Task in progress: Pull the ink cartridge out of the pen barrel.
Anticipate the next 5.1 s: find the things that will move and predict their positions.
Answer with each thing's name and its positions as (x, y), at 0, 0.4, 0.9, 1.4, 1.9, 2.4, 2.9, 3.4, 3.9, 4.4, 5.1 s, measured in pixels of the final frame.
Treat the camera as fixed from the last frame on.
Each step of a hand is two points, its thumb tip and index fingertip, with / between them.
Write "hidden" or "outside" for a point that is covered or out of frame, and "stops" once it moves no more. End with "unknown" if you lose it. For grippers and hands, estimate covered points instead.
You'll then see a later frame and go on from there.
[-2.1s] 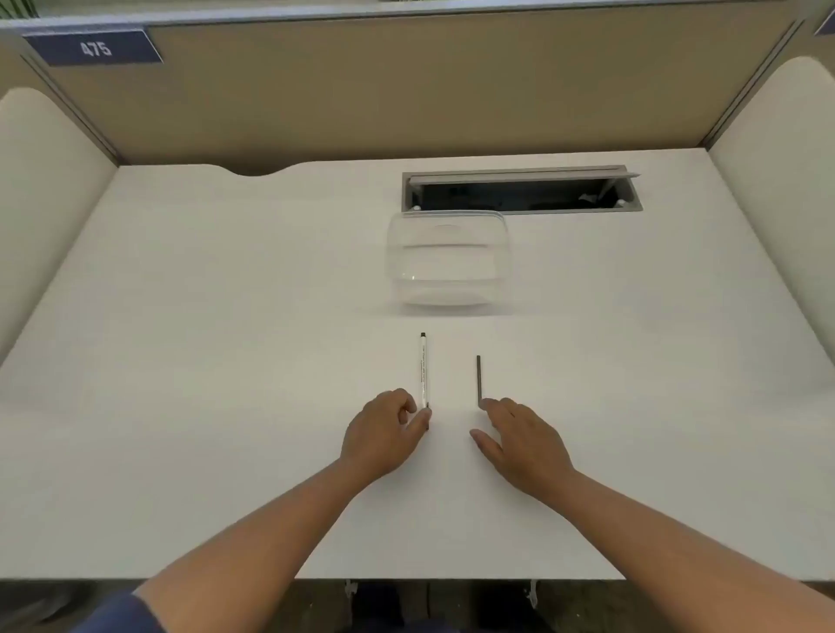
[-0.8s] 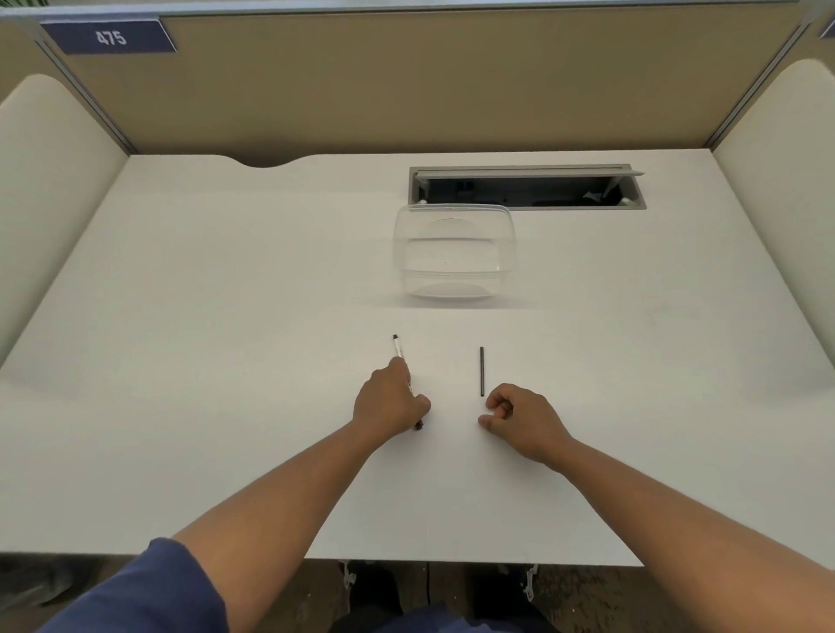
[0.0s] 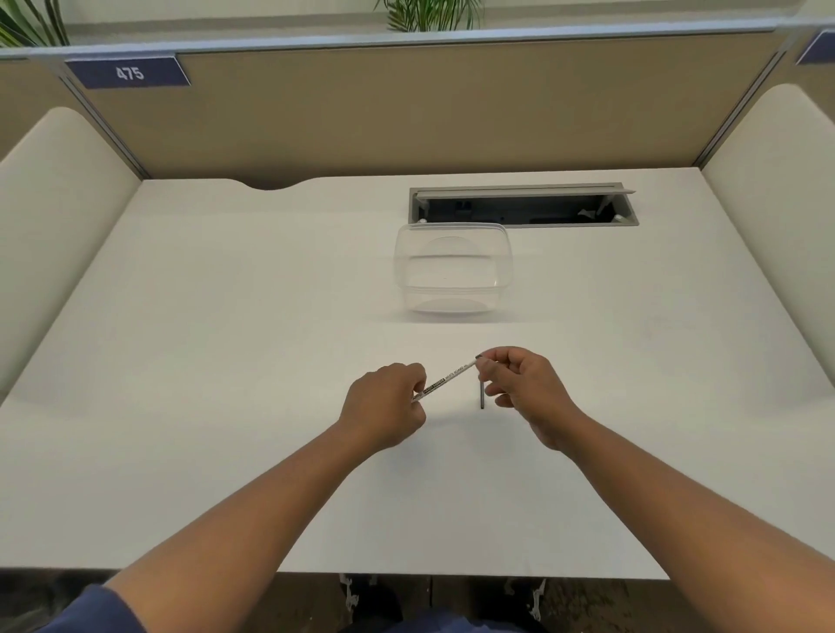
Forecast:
white pen barrel with black cap: (433, 386) (434, 368) (412, 364) (411, 355) stops
left hand: (409, 401)/(416, 395) (447, 380)/(445, 360) (459, 363)/(463, 360) (452, 368)/(458, 363) (444, 368)/(452, 372) (451, 370)/(453, 370) (444, 378)/(452, 376) (428, 374)/(451, 374) (432, 370)/(456, 369) (442, 376)/(448, 377) (447, 369)/(451, 369)
right hand: (480, 361)/(479, 364) (479, 357)/(478, 361) (479, 361)/(478, 368) (471, 371)/(469, 389) (465, 385)/(461, 393) (467, 383)/(474, 379) (464, 384)/(473, 388) (462, 388)/(455, 408) (458, 383)/(472, 412) (459, 381)/(484, 402) (467, 373)/(473, 392)

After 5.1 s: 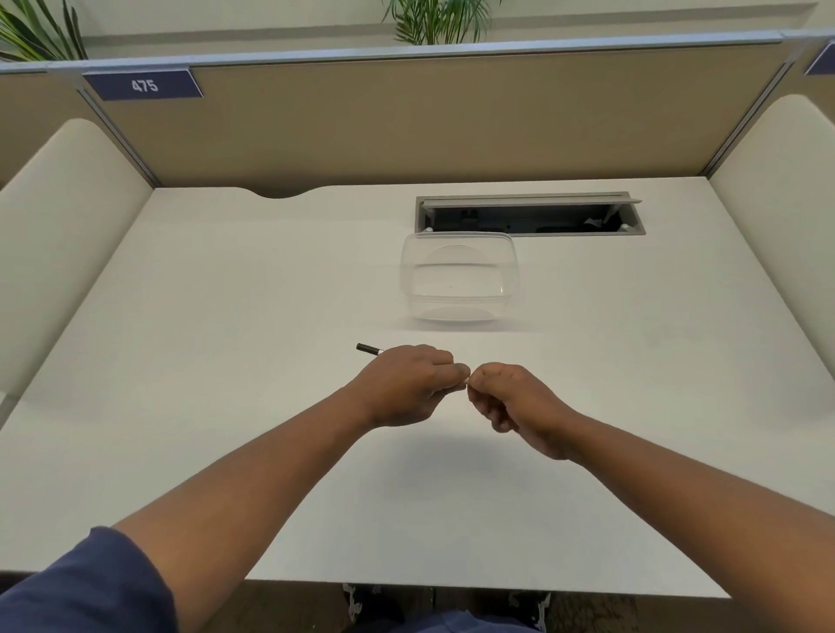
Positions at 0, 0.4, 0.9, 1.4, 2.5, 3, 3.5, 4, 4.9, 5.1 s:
white pen barrel with black cap: (412, 364) (409, 367) (469, 380) (418, 364) (416, 367) (419, 362) (472, 392) (415, 367) stops
left hand: (452, 379)/(457, 378) (450, 376)/(453, 373) (465, 382)/(463, 398) (467, 374)/(457, 387) (468, 375)/(456, 392) (464, 375)/(460, 380) (470, 392)/(461, 411) (462, 379)/(459, 381) (460, 382)/(460, 383) (467, 383)/(464, 392)
right hand: (472, 383)/(479, 403) (468, 377)/(479, 397) (477, 379)/(477, 397) (477, 371)/(478, 395) (479, 368)/(476, 397) (479, 372)/(485, 403) (482, 396)/(495, 408) (476, 376)/(480, 403) (478, 374)/(478, 408) (484, 376)/(485, 410)

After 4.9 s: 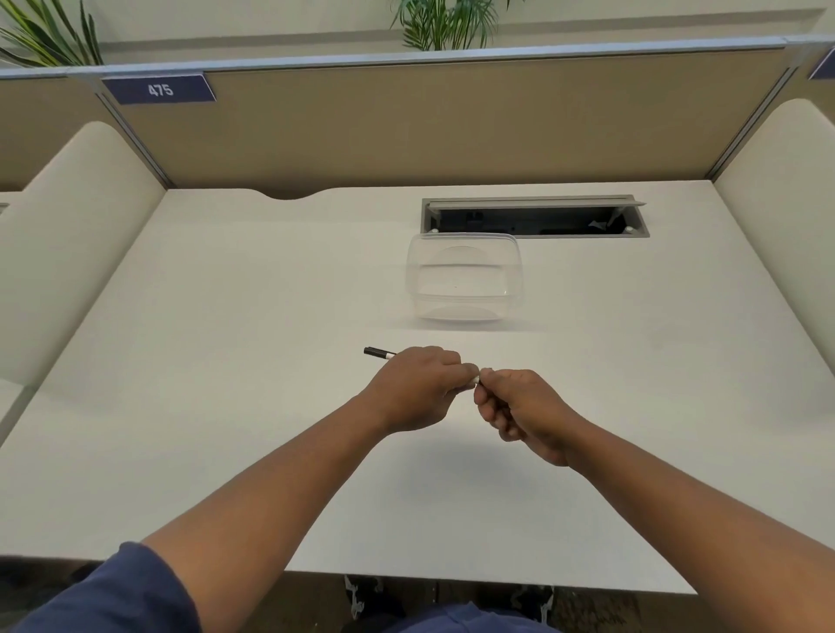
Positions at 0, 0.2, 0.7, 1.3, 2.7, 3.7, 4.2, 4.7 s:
white pen barrel with black cap: (420, 365) (424, 366) (417, 373) (423, 378) (426, 375) (423, 379) (420, 381) (415, 386)
short black pen end plug: hidden hidden (480, 383) hidden hidden (486, 390) (485, 392) (516, 384)
left hand: (464, 378)/(464, 379) (470, 379)/(467, 388) (464, 381)/(457, 392) (473, 386)/(455, 404) (479, 386)/(467, 396) (474, 385)/(469, 396) (471, 389)/(463, 400) (458, 387)/(454, 400)
right hand: (482, 370)/(481, 403) (488, 372)/(488, 406) (486, 371)/(477, 404) (489, 386)/(496, 407) (484, 381)/(486, 409) (490, 383)/(488, 409) (492, 394)/(493, 404) (526, 400)/(526, 405)

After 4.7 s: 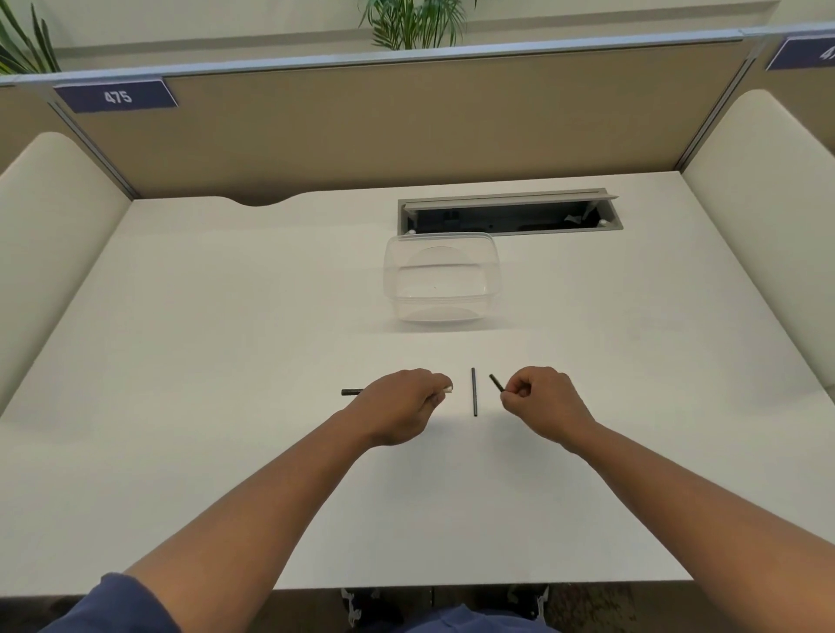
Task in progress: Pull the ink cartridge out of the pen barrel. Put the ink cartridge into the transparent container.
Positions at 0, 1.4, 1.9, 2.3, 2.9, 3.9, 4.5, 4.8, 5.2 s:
white pen barrel with black cap: (397, 392) (399, 388) (399, 391) (417, 394) (431, 399) (462, 360) stops
left hand: (439, 390)/(437, 403) (422, 386)/(434, 397) (424, 386)/(433, 395) (433, 357)/(448, 361) (420, 357)/(428, 353) (455, 390)/(443, 380) (415, 418)/(401, 367) (407, 402)/(400, 369) (404, 401)/(398, 370)
right hand: (509, 399)/(509, 404) (510, 399)/(519, 401) (514, 401)/(521, 399) (458, 406)/(463, 399) (438, 427)/(441, 421) (454, 366)/(456, 362) (463, 369)/(459, 365) (464, 374)/(460, 374) (464, 370)/(461, 374)

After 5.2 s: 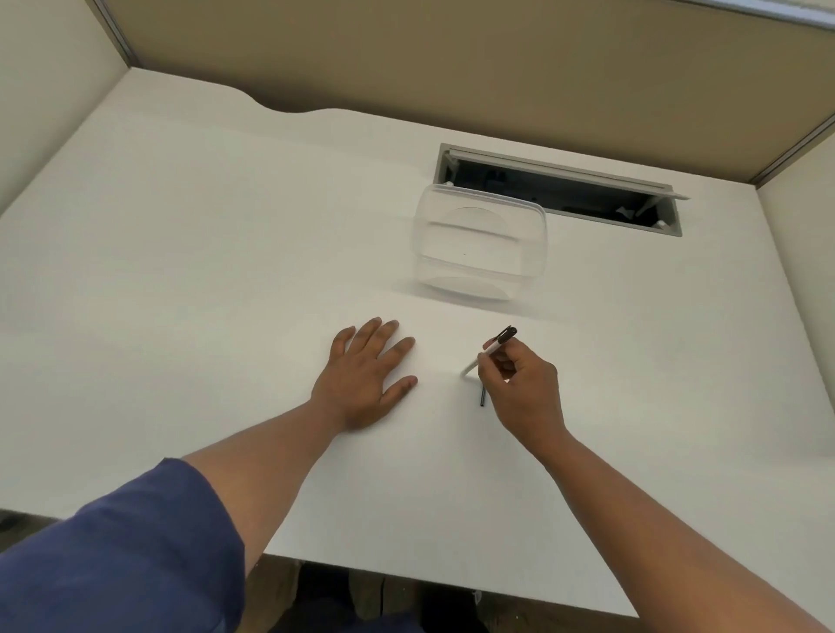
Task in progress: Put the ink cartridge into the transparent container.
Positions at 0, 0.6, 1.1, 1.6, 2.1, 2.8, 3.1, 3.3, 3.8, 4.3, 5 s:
white pen barrel with black cap: (488, 351) (489, 356) (490, 356) (493, 355) (485, 350) (455, 348) (431, 339) (424, 340) (388, 320) (402, 317) (399, 326)
dark blue ink cartridge: hidden hidden hidden hidden hidden hidden hidden (450, 391) (455, 383) (483, 338) (476, 248)
left hand: (408, 374)/(406, 338) (407, 375)/(406, 338) (407, 375)/(406, 338) (408, 375)/(406, 338) (423, 378)/(416, 342) (456, 378)/(458, 378) (445, 375)/(446, 373) (443, 373)/(445, 371) (419, 342)/(419, 344) (414, 350)/(408, 357) (416, 356)/(401, 365)
right hand: (486, 357)/(483, 361) (488, 361)/(483, 364) (486, 363)/(480, 367) (487, 362)/(483, 365) (480, 358)/(481, 364) (471, 378)/(470, 364) (455, 399)/(457, 378) (453, 396)/(451, 378) (479, 402)/(465, 404) (500, 346)/(491, 344) (499, 253)/(488, 256)

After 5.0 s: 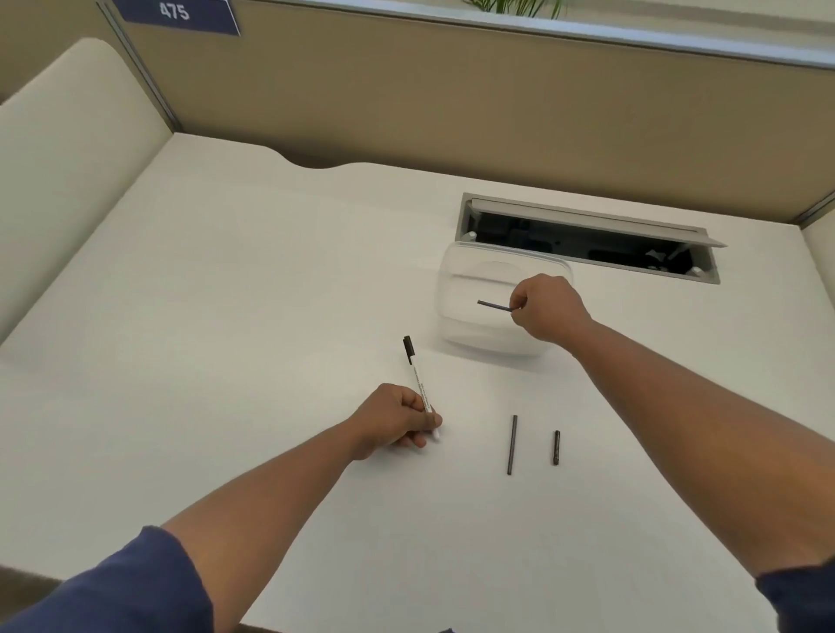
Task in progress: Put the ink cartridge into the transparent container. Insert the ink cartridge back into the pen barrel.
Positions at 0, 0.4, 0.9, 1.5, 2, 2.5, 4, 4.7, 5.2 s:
white pen barrel with black cap: (421, 388) (421, 386) (422, 386) (429, 395) (447, 420) (454, 425) (431, 438) (438, 438) (449, 430)
dark gray ink cartridge: (511, 445) (511, 445) (511, 445) (511, 445) hidden hidden (512, 442) (509, 438) (519, 402)
left hand: (439, 420)/(424, 427) (439, 421)/(420, 417) (441, 422)/(420, 417) (457, 430)/(440, 436) (486, 449)/(467, 458) (471, 452)/(442, 467) (441, 442)/(453, 436) (450, 443)/(460, 436) (456, 435)/(466, 429)
right hand: (523, 312)/(512, 316) (513, 319)/(504, 324) (510, 314)/(506, 312) (511, 396)/(506, 389) (481, 477)/(487, 466) (497, 463)/(497, 468) (517, 446)/(524, 454) (509, 443)/(507, 439) (523, 410)/(531, 412)

